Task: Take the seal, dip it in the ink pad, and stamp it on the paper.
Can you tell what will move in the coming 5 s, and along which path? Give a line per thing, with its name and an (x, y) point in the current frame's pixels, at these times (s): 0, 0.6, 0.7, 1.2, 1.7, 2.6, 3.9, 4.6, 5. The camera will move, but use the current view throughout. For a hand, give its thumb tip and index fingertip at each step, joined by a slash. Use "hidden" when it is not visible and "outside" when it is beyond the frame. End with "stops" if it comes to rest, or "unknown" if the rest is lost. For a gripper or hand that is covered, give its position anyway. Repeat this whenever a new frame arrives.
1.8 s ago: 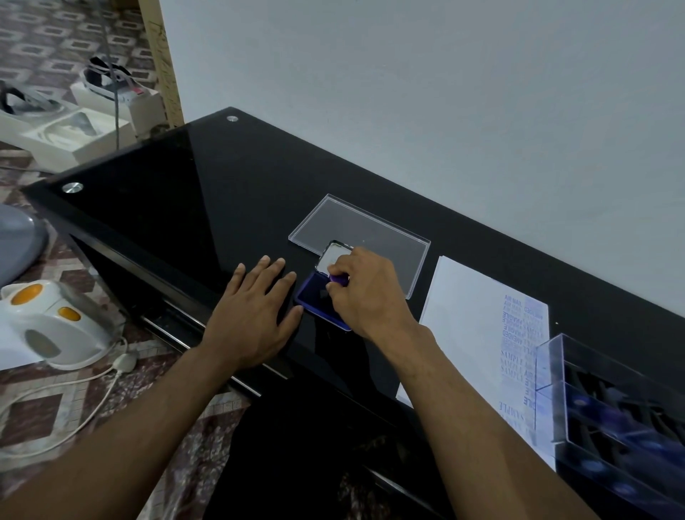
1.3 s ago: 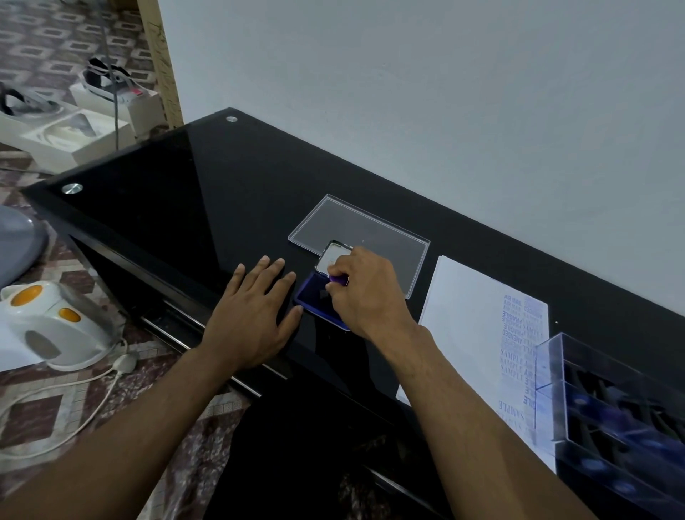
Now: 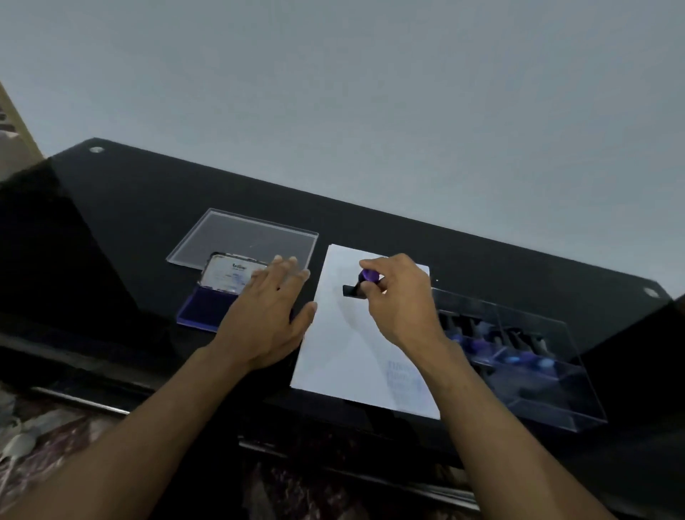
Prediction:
purple-capped black stamp: (362, 283) (419, 256) (417, 252) (404, 250) (403, 251) (402, 251) (433, 250) (430, 250) (382, 247)
left hand: (313, 302)/(306, 266) (371, 273)/(362, 250) (371, 267)/(364, 246) (367, 265)/(363, 246) (367, 265)/(363, 246) (367, 265)/(364, 246) (366, 265)/(363, 246) (368, 264)/(363, 245) (339, 261)/(331, 237)
right hand: (368, 280)/(362, 262) (424, 253)/(423, 239) (421, 248)/(421, 235) (406, 242)/(406, 235) (405, 242)/(405, 234) (404, 244)/(405, 236) (445, 247)/(447, 239) (442, 246)/(446, 237) (392, 244)/(395, 231)

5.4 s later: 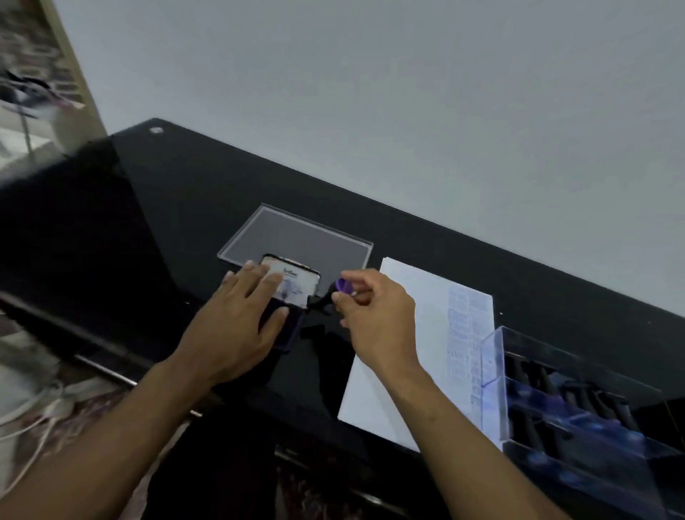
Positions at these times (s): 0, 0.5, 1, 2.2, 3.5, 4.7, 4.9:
purple-capped black stamp: (331, 294) (258, 301) (258, 305) (257, 306) (433, 307) (453, 267) (451, 269)
left hand: (283, 308)/(277, 277) (222, 325)/(216, 287) (220, 326)/(217, 292) (220, 326)/(218, 294) (373, 312)/(367, 274) (412, 280)/(409, 256) (412, 279)/(409, 256)
right hand: (337, 291)/(342, 273) (262, 298)/(260, 275) (259, 302)/(256, 284) (255, 301)/(255, 290) (441, 303)/(438, 288) (456, 262)/(461, 248) (456, 264)/(457, 251)

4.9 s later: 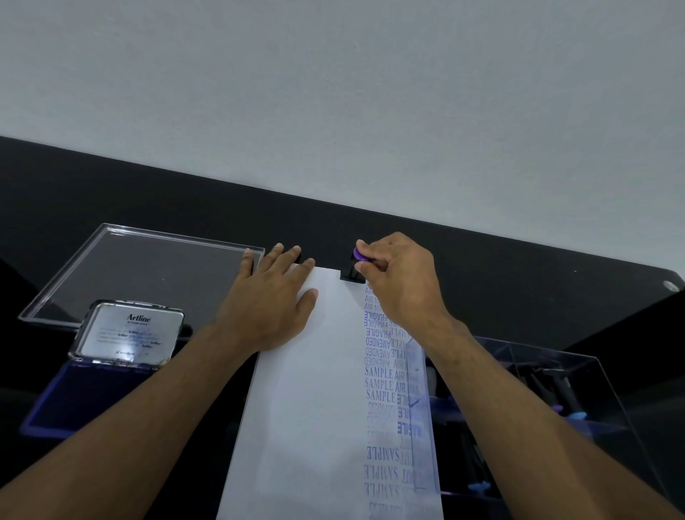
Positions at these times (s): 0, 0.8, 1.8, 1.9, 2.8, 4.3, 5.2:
purple-capped black stamp: (356, 265) (352, 266) (352, 266) (353, 267) (403, 263) (323, 288) (15, 412)
left hand: (313, 287)/(310, 255) (313, 289)/(311, 256) (314, 288)/(311, 255) (313, 286)/(311, 254) (312, 289)/(309, 256) (258, 310)/(255, 262) outside/(5, 388)
right hand: (360, 258)/(361, 241) (355, 255)/(357, 248) (351, 255)/(354, 242) (351, 255)/(355, 241) (421, 256)/(420, 249) (335, 281)/(339, 258) (19, 401)/(15, 378)

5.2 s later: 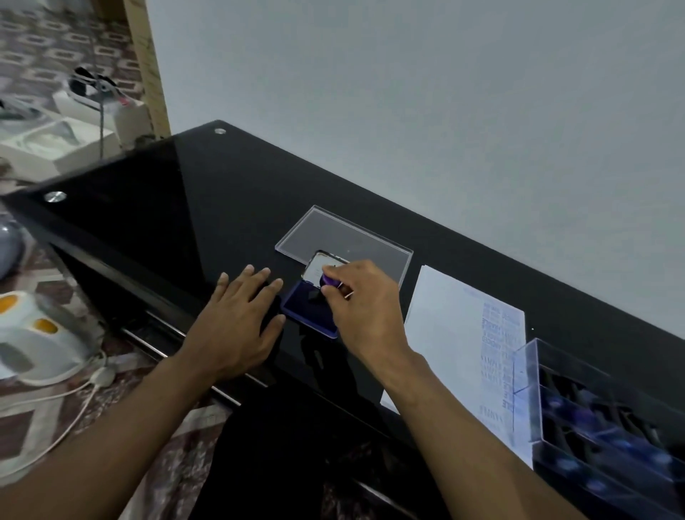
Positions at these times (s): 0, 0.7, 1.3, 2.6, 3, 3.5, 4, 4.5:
purple-capped black stamp: (324, 286) (324, 295) (322, 295) (476, 318) (507, 296) (492, 283) (487, 286) (486, 286)
left hand: (283, 314)/(278, 281) (283, 312)/(279, 283) (282, 313)/(279, 285) (425, 320)/(418, 286) (455, 304)/(448, 276) (450, 293)/(446, 270) stops
right hand: (332, 281)/(326, 270) (321, 293)/(320, 283) (325, 291)/(323, 276) (483, 313)/(485, 299) (509, 292)/(514, 279) (495, 278)/(499, 264) (493, 277)/(494, 272) (493, 278)/(492, 272)

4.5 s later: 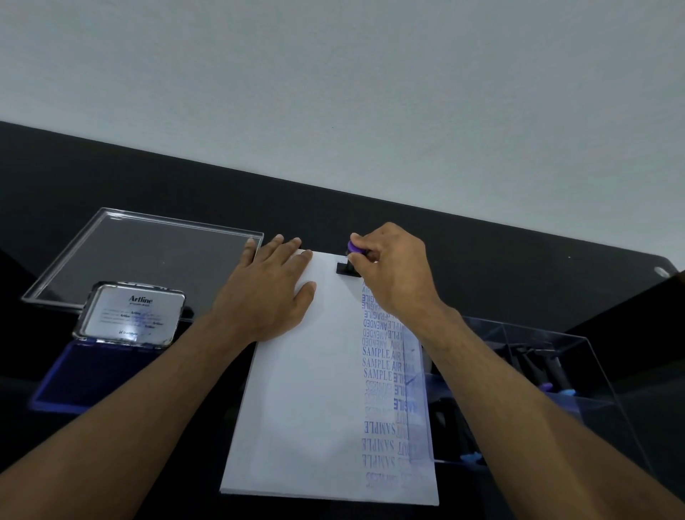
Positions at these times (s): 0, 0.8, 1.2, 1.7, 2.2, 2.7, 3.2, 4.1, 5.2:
purple-capped black stamp: (351, 258) (350, 260) (350, 261) (350, 258) (350, 260) (351, 261) (407, 253) (414, 266) (451, 410)
left hand: (310, 282)/(307, 248) (310, 282)/(306, 249) (310, 283)/(306, 249) (310, 283)/(306, 249) (311, 283)/(307, 248) (311, 283)/(307, 249) (308, 283)/(305, 249) (322, 290)/(318, 252) (408, 430)/(392, 366)
right hand: (354, 246)/(356, 236) (352, 245)/(354, 238) (352, 247)/(353, 246) (354, 242)/(353, 240) (355, 247)/(353, 249) (354, 246)/(355, 243) (417, 242)/(428, 225) (433, 260)/(434, 242) (457, 440)/(470, 430)

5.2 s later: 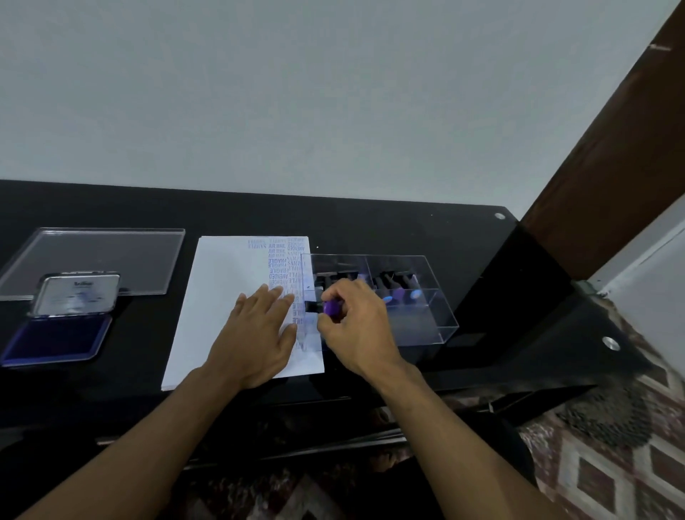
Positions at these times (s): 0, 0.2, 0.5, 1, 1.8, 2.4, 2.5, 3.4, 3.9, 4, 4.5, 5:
purple-capped black stamp: (324, 308) (320, 313) (319, 315) (321, 313) (314, 336) stops
blue-capped black stamp: (409, 285) (409, 285) (409, 285) (409, 285) hidden hidden hidden (407, 274) (285, 274) (255, 278) (87, 313) (46, 317)
left hand: (295, 324)/(290, 297) (293, 325)/(288, 299) (293, 325)/(288, 298) (292, 312)/(289, 285) (372, 274)/(368, 249) (369, 278)/(364, 255) (369, 279)/(365, 255) (363, 273)/(360, 249) (247, 290)/(243, 259) (211, 297)/(210, 263) (27, 361)/(20, 325) outside
right hand: (322, 317)/(324, 306) (314, 320)/(318, 315) (315, 314)/(310, 322) (328, 309)/(321, 315) (403, 277)/(407, 294) (394, 276)/(403, 303) (397, 275)/(400, 297) (403, 272)/(403, 262) (278, 273)/(278, 258) (248, 282)/(244, 267) (71, 313)/(64, 294) (24, 317)/(21, 305)

